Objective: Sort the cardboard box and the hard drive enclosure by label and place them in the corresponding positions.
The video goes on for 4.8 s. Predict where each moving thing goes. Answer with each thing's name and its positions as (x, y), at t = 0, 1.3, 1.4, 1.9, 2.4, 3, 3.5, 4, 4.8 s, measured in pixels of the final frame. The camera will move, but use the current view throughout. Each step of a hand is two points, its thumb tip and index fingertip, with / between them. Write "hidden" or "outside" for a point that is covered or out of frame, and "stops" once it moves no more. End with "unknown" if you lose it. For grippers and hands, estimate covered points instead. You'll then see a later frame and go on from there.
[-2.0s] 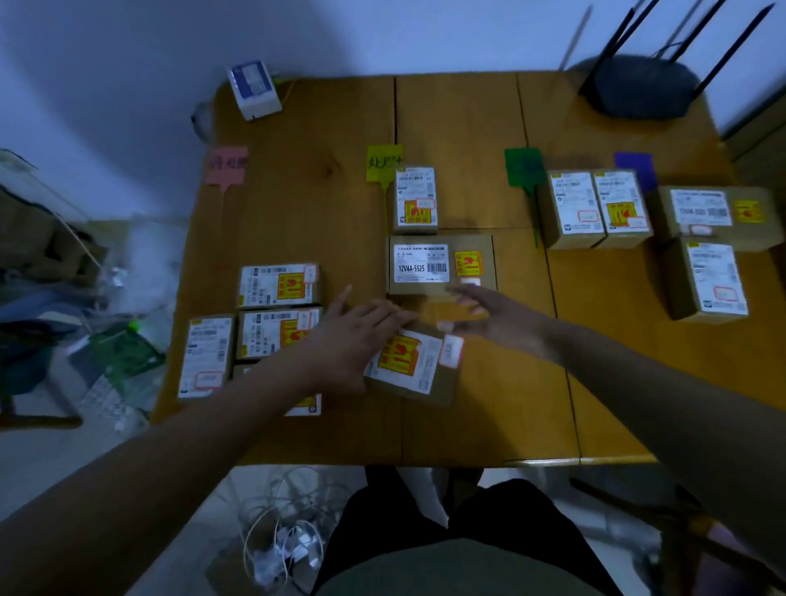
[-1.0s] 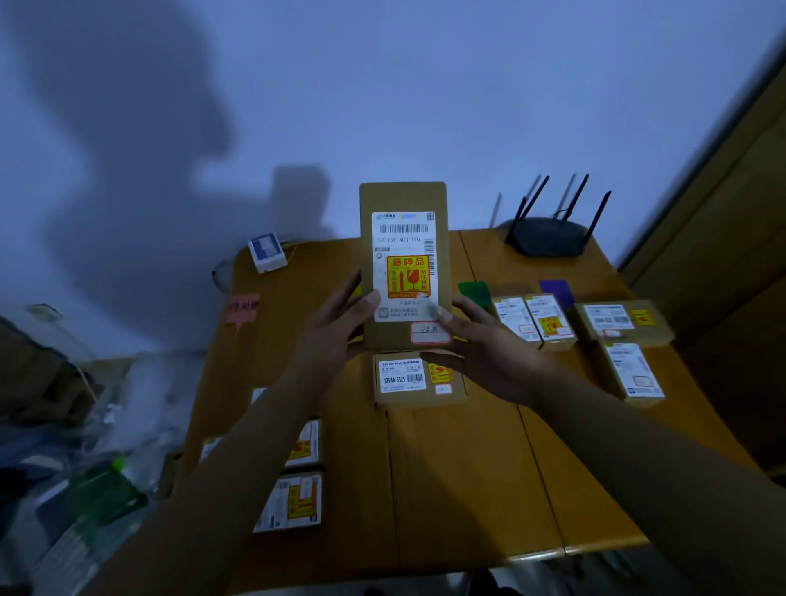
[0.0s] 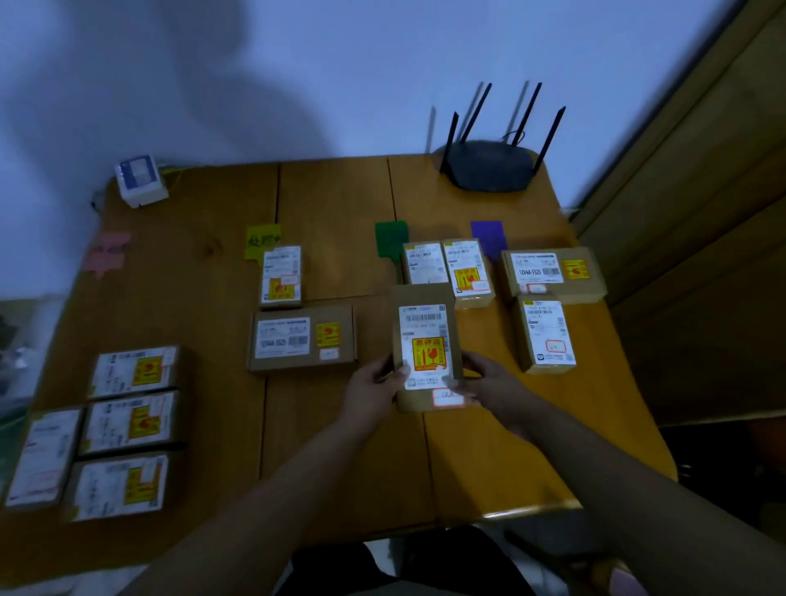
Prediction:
small box with yellow fragile sticker: (66, 383) (66, 383) (66, 383) (113, 373) (63, 340) outside outside outside (72, 323)
small box with yellow fragile sticker: (107, 431) (107, 431) (107, 431) (128, 421) (147, 387) (18, 259) outside (14, 228) (143, 312)
left hand: (406, 371)/(401, 358) (113, 385)/(117, 373) (81, 394)/(82, 380) (124, 397)/(132, 343) (95, 360)/(66, 330) outside outside outside (71, 346)/(72, 309)
right hand: (443, 382)/(446, 351) (158, 392)/(175, 377) (138, 402)/(167, 381) (132, 445)/(193, 389) (143, 415)/(203, 369) (43, 291)/(92, 272) (32, 309)/(72, 172) (53, 330)/(72, 175) (144, 343)/(176, 274)

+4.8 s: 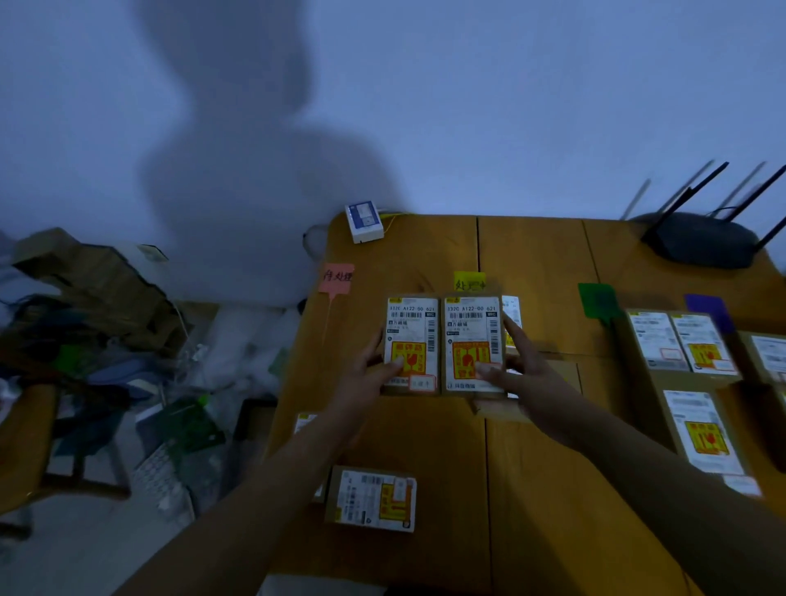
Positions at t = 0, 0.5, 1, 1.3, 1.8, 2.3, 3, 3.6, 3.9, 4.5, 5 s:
small box with yellow fragile sticker: (411, 344) (320, 347) (309, 363) (323, 344) (477, 346) (584, 333) (555, 321) (546, 325) stops
small box with yellow fragile sticker: (473, 344) (388, 332) (343, 315) stops
small brown box with fragile sticker: (372, 499) (372, 499) (372, 499) (372, 499) (372, 499) (372, 499) (372, 499) (372, 499) (372, 499) (392, 505) (390, 365)
left hand: (402, 363)/(389, 330) (312, 364)/(301, 341) (299, 374)/(289, 352) (313, 358)/(304, 334) (452, 352)/(452, 337) (552, 337)/(554, 325) (515, 354)/(513, 341) (496, 355)/(496, 338) (424, 380)/(429, 361) (366, 514)/(383, 455) (361, 350)/(386, 359)
right hand: (476, 373)/(493, 314) (382, 346)/(399, 343) (341, 328)/(352, 331) (349, 319)/(370, 322) (495, 345)/(493, 334) (607, 339)/(597, 325) (565, 322)/(562, 324) (524, 331)/(531, 317) (437, 391)/(434, 383) (408, 481)/(418, 447) (406, 392)/(407, 383)

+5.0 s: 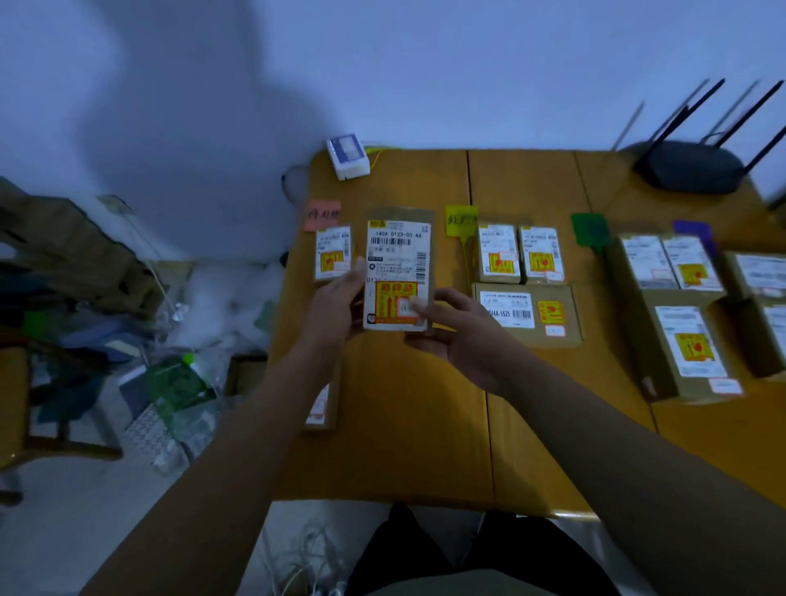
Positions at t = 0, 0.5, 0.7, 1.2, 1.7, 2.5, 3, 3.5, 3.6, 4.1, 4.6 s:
small brown box with fragile sticker: (398, 270) (400, 272) (403, 277) (391, 271) (377, 252) (354, 246) stops
small box with white label: (321, 406) (321, 406) (321, 406) (321, 406) (321, 406) (321, 406) (313, 379) (323, 291) (328, 271) (359, 277) (366, 309)
left hand: (364, 263)/(389, 274) (367, 264)/(393, 275) (371, 268)/(397, 281) (376, 279)/(367, 270) (375, 278)/(371, 268) (337, 303)/(343, 289) (338, 395)/(277, 371) (298, 295)/(294, 275) (295, 277)/(294, 252) (326, 279)/(322, 251) (358, 329)/(342, 292)
right hand: (413, 304)/(411, 300) (429, 294)/(416, 298) (430, 300)/(417, 304) (409, 289)/(416, 286) (392, 267)/(397, 274) (346, 314)/(348, 312) (329, 357)/(343, 340) (350, 283)/(344, 272) (362, 262)/(349, 248) (389, 264)/(382, 242) (392, 307)/(402, 282)

